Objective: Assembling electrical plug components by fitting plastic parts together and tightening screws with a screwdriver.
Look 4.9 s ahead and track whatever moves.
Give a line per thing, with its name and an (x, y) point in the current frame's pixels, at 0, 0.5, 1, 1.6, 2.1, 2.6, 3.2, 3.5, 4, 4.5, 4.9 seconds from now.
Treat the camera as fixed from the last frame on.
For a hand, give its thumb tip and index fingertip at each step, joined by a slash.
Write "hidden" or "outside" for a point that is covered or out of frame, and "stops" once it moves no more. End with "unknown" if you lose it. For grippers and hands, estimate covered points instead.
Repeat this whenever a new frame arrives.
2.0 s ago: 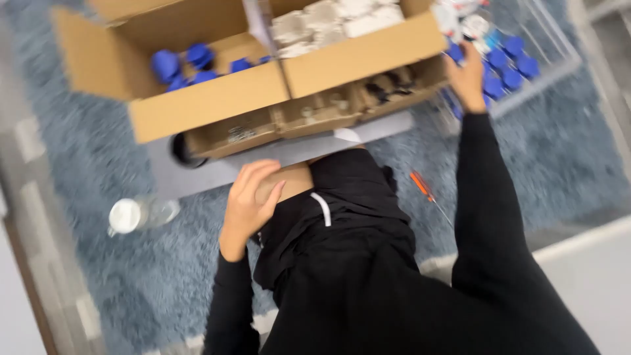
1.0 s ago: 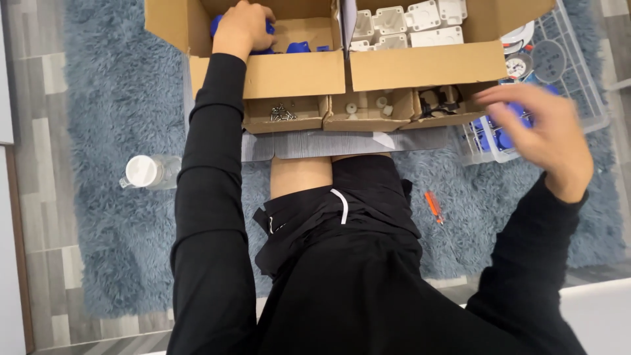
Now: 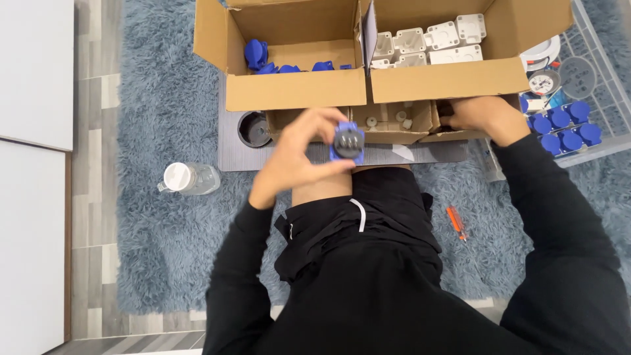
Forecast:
blue socket cover with black terminal insert: (347, 143) (354, 157) (356, 154) (358, 151) (361, 147) (360, 150) (360, 149) (361, 150) stops
black rubber gasket: hidden hidden (461, 105) (386, 152) (361, 150) stops
left hand: (354, 164)/(332, 142) (358, 173)/(357, 147) (361, 169)/(355, 144) (363, 166)/(352, 141) (350, 158)/(356, 156) (350, 157)/(354, 155) (353, 158)/(354, 154) (354, 160)/(354, 156) (352, 164)/(352, 165) (365, 171)/(347, 152) (361, 170)/(349, 149)
right hand: (446, 124)/(450, 102) (457, 110)/(455, 103) (478, 111)/(480, 96) (398, 154)/(400, 149) (370, 155)/(368, 149) (372, 157)/(370, 153) (370, 155)/(369, 152) (370, 156)/(369, 154) (374, 160)/(371, 160) (371, 162)/(369, 160) (383, 151)/(379, 147)

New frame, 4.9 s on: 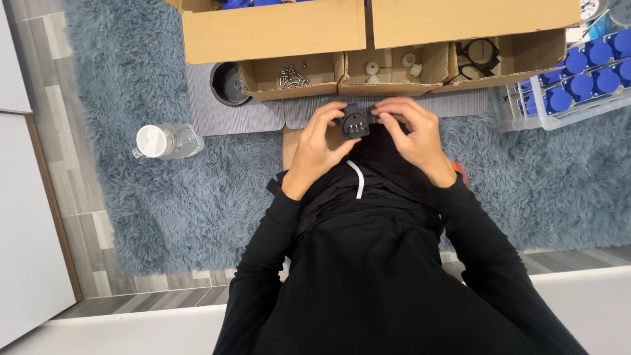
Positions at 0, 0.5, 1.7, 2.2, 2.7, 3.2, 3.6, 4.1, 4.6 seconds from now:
blue socket cover with black terminal insert: (356, 122) (363, 139) (341, 148) (327, 150) (323, 151) (332, 153) (352, 154) (365, 148) (366, 148)
black rubber gasket: (357, 119) (363, 137) (341, 148) (327, 149) (323, 151) hidden hidden hidden hidden
white plastic socket housing: hidden hidden hidden hidden hidden (387, 131) (374, 137) (370, 139) (370, 139)
left hand: (358, 137)/(343, 114) (364, 152)/(355, 126) (325, 143)/(338, 127) (314, 133)/(331, 122) (333, 177)/(329, 122) (351, 180)/(332, 125) (373, 175)/(351, 125) (383, 159)/(368, 119) (387, 173)/(365, 113)
right hand: (382, 114)/(377, 110) (378, 129)/(374, 126) unknown

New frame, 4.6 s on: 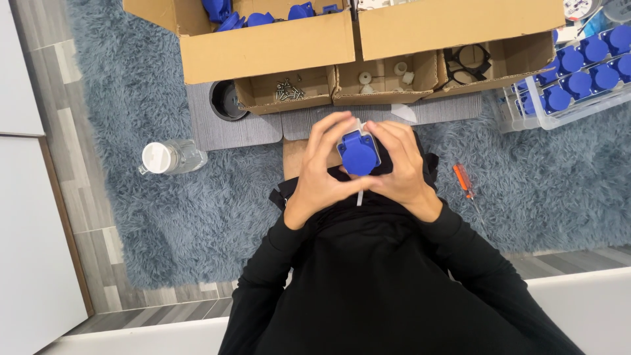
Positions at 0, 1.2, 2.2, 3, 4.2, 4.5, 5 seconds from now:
blue socket cover with black terminal insert: (359, 154) (341, 159) (340, 158) (338, 157) (339, 156) (342, 157) (346, 162)
white plastic socket housing: (362, 145) (335, 138) (333, 138) (331, 136) (335, 131) (337, 131) (341, 139)
small white threaded cable plug: hidden hidden hidden (400, 80) (363, 130) (364, 132) (365, 136)
left hand: (381, 177)/(355, 119) (356, 173)/(332, 125) (357, 169)/(332, 125) (355, 168)/(327, 117) (353, 172)/(322, 120) (355, 172)/(323, 119) (361, 177)/(328, 124)
right hand: (341, 175)/(370, 121) (365, 70)/(408, 95) (338, 71)/(364, 89) (399, 85)/(393, 78) (368, 135)/(365, 123) (367, 137)/(363, 127) (367, 139)/(366, 131)

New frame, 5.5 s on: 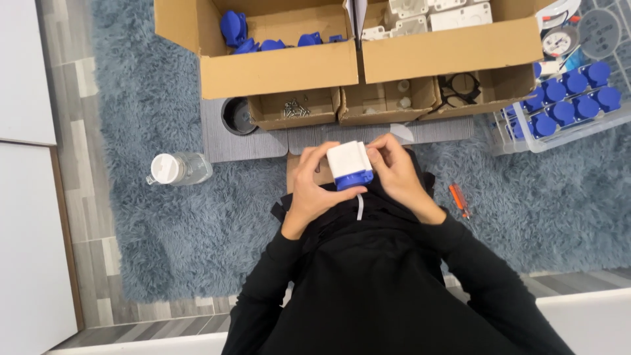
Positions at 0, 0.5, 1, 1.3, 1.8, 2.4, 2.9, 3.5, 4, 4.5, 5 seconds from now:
blue socket cover with black terminal insert: (354, 179) (336, 154) (345, 148) stops
white plastic socket housing: (348, 159) (338, 143) (345, 149) stops
orange-handled screwdriver: (462, 209) hidden hidden hidden (477, 203) (523, 199) (398, 133) (323, 115) (353, 108) (421, 86) (413, 87)
left hand: (365, 193)/(337, 142) (347, 160)/(334, 135) (359, 166)/(338, 133) (361, 163)/(336, 128) (364, 166)/(329, 141) (338, 145)/(354, 138) (354, 147)/(357, 147) (382, 151)/(371, 143) (383, 196)/(375, 177) (315, 120)/(304, 103) (322, 107)/(318, 97)
right hand: (369, 148)/(367, 151) (392, 163)/(393, 165) (427, 198)/(435, 190) (445, 193)/(457, 183) (466, 191)/(480, 186) (557, 191)/(563, 173) (446, 135)/(476, 111) (341, 122)/(351, 102) (375, 117)/(397, 86) (483, 85)/(519, 46) (473, 81)/(510, 44)

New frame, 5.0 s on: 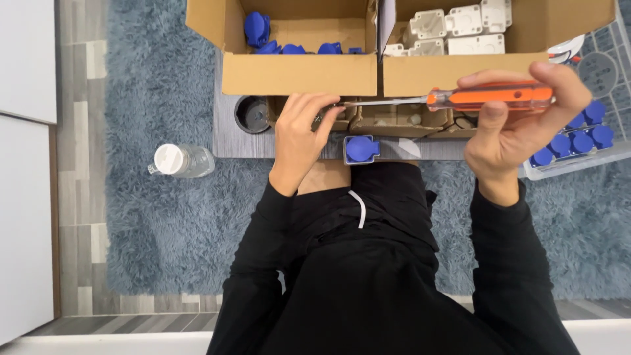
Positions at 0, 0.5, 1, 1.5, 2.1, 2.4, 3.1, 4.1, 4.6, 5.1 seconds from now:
orange-handled screwdriver: (441, 100) (440, 98) (420, 102) (400, 94) (407, 104) (399, 101) (388, 104) (388, 104) (384, 106) (383, 108)
small metal screw: (340, 104) (337, 104) (340, 104) (340, 104) (374, 129) (372, 130) (372, 137) stops
left hand: (339, 110)/(336, 99) (335, 111)/(336, 99) (332, 109)/(336, 97) (332, 113)/(335, 99) (365, 153)/(355, 132) (374, 156)/(357, 131) (368, 157)/(354, 132) stops
right hand: (495, 101)/(535, 70) (489, 97)/(528, 69) (452, 104)/(493, 75) (409, 107)/(457, 56) (413, 106)/(442, 54) (400, 100)/(422, 48) (385, 103)/(386, 53) (371, 100)/(389, 52) (393, 116)/(374, 57) (374, 120)/(374, 56)

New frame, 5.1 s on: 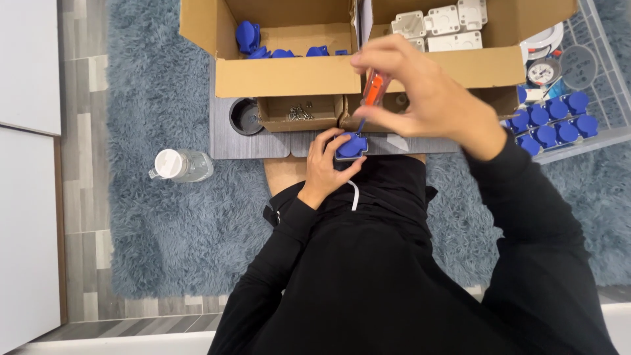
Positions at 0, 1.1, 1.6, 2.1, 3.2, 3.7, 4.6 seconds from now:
orange-handled screwdriver: (368, 106) (369, 106) (372, 106) (368, 107) (373, 108) (369, 113) (384, 92)
right hand: (361, 117)/(356, 57) (376, 111)/(356, 66) (350, 111)/(364, 64) (371, 111)/(358, 69) (355, 115)/(361, 71) (377, 116)/(360, 78) (394, 94)/(439, 52)

